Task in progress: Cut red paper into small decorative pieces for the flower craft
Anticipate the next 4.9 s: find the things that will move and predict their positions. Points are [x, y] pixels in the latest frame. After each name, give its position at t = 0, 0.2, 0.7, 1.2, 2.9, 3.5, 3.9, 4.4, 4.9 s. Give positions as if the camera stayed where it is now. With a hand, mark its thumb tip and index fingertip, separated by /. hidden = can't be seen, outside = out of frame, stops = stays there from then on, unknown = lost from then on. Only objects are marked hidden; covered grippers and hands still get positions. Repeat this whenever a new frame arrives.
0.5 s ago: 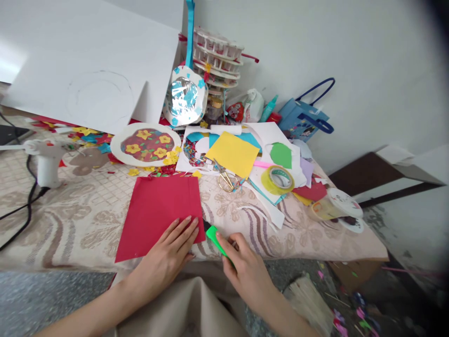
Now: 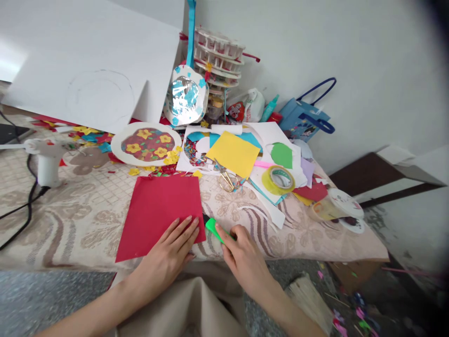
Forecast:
green utility knife: [217, 231] [216, 229] [212, 213] [208, 191] [218, 193] [217, 192] [239, 168] [236, 162] [236, 165]
red paper sheet: [160, 212] [160, 212] [160, 212] [160, 212] hidden [235, 152] stops
red paper strip: hidden hidden hidden hidden [187, 204] [190, 122] [186, 137] [190, 145] [194, 155]
left hand: [190, 252]/[203, 232] [190, 251]/[203, 231] [190, 252]/[203, 232] [191, 252]/[203, 232] [164, 226]/[179, 216] [177, 135]/[181, 129] [173, 147]/[178, 141] [178, 155]/[185, 150] [184, 166]/[192, 163]
right hand: [228, 247]/[216, 224] [227, 243]/[215, 221] [222, 226]/[212, 207] [216, 202]/[209, 187] unknown

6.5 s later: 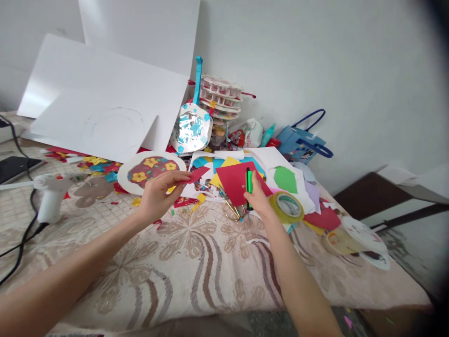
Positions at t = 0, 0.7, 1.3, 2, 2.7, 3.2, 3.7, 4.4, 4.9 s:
red paper strip: [194, 176] [189, 170] [201, 178] [217, 181] [215, 190] [215, 190] [215, 191] [212, 191] [210, 191]
small red paper piece: [158, 223] [158, 223] [208, 187] [213, 193] [209, 200] [207, 200] [204, 201] [211, 202] [211, 199]
left hand: [184, 187]/[192, 181] [180, 180]/[185, 173] [186, 192]/[195, 187] [195, 204]/[200, 203] [198, 200]/[198, 200] [200, 201]/[196, 203] [201, 202]/[196, 201] [198, 200]/[193, 191] [198, 200]/[193, 191]
right hand: [246, 194]/[254, 171] [166, 228]/[153, 220] [207, 194]/[207, 176] [215, 195]/[210, 177] [210, 203]/[206, 194] [211, 199]/[208, 197] [209, 200]/[208, 199] [212, 201]/[218, 201] [214, 197]/[216, 199]

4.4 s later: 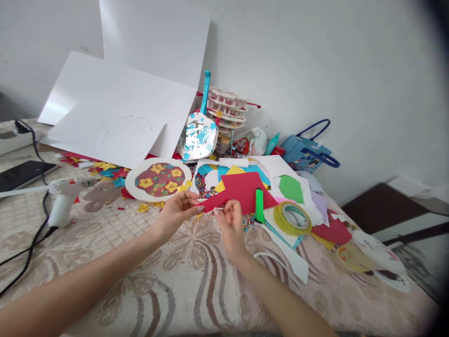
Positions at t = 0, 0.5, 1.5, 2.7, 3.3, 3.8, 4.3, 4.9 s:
red paper strip: [217, 199] [216, 199] [226, 203] [230, 206] [232, 208] stops
small red paper piece: [217, 211] [217, 208] [205, 211] [203, 209] [202, 210] [202, 210] hidden hidden
left hand: [204, 209]/[198, 199] [204, 208]/[198, 199] [207, 212]/[204, 210] [207, 212]/[204, 213] [206, 212]/[204, 213] [206, 212]/[201, 214] [200, 200]/[200, 213] [204, 207]/[203, 212]
right hand: [218, 210]/[224, 210] [220, 206]/[221, 208] [209, 212]/[208, 211] [209, 213]/[207, 213] [208, 213]/[205, 212] stops

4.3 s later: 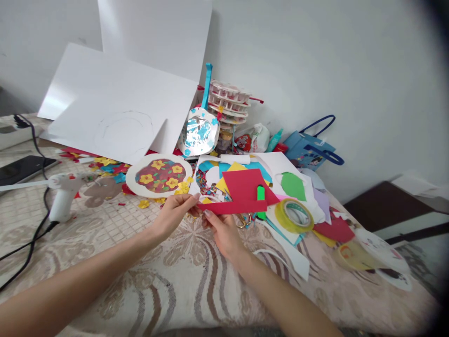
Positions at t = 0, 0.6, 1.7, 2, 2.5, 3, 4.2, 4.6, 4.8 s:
red paper strip: [233, 207] [235, 207] [236, 206] [235, 202] [233, 203] [233, 202] [243, 214] [234, 203] [219, 192]
left hand: [201, 196]/[201, 210] [205, 203]/[204, 208] [204, 201]/[199, 208] [206, 205]/[203, 211] [204, 201]/[203, 213] [207, 206]/[202, 211] [206, 206]/[204, 209] [207, 205]/[203, 209] [201, 198]/[197, 202]
right hand: [207, 212]/[205, 208] [207, 212]/[206, 209] [208, 210]/[203, 212] [210, 208]/[206, 210] [210, 208]/[206, 209] [211, 207]/[207, 208] [210, 210]/[208, 206] [206, 211]/[204, 212] [221, 200]/[221, 203]

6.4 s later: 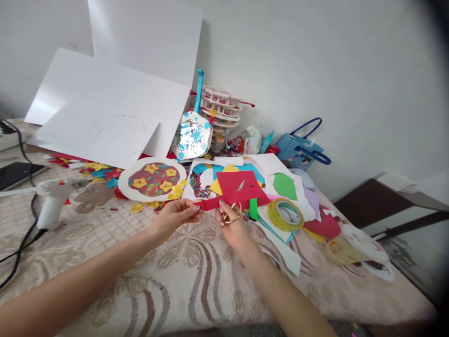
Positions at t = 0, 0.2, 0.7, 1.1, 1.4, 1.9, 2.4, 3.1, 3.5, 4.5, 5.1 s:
red paper strip: [219, 201] [218, 201] [215, 179] [212, 190] [212, 195] [212, 197] [213, 197] [212, 195] [213, 197] hidden hidden
gold-handled scissors: [233, 205] [233, 206] [217, 210] [205, 220] [203, 220] [203, 219] [203, 218] [202, 219] [202, 218] [207, 196] [207, 196]
left hand: [199, 207]/[196, 210] [199, 208]/[197, 211] [188, 191]/[184, 193] [190, 195]/[188, 196] [194, 198]/[190, 201] [194, 200]/[191, 203] [195, 199]/[191, 203] [194, 199]/[190, 202] [194, 198]/[190, 201] [202, 213]/[200, 220] [203, 213]/[201, 220]
right hand: [221, 202]/[224, 212] [220, 203]/[223, 213] [224, 206]/[205, 216] [204, 222]/[195, 232] [202, 222]/[198, 235] [201, 222]/[198, 235] [201, 222]/[199, 235] [201, 222]/[200, 235] [199, 221]/[202, 233] [204, 216]/[203, 217] [204, 217]/[206, 222]

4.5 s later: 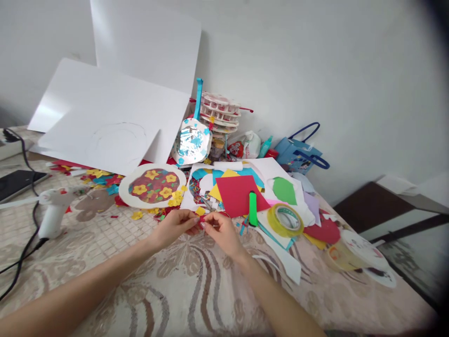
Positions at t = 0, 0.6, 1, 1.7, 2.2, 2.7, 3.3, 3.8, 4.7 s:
right hand: [203, 223]/[203, 224] [204, 224]/[206, 230] [206, 222]/[206, 229] [213, 223]/[203, 221] [212, 224]/[205, 220] [211, 224]/[206, 222] [211, 224]/[208, 224] [208, 224]/[208, 225] [206, 224]/[209, 219]

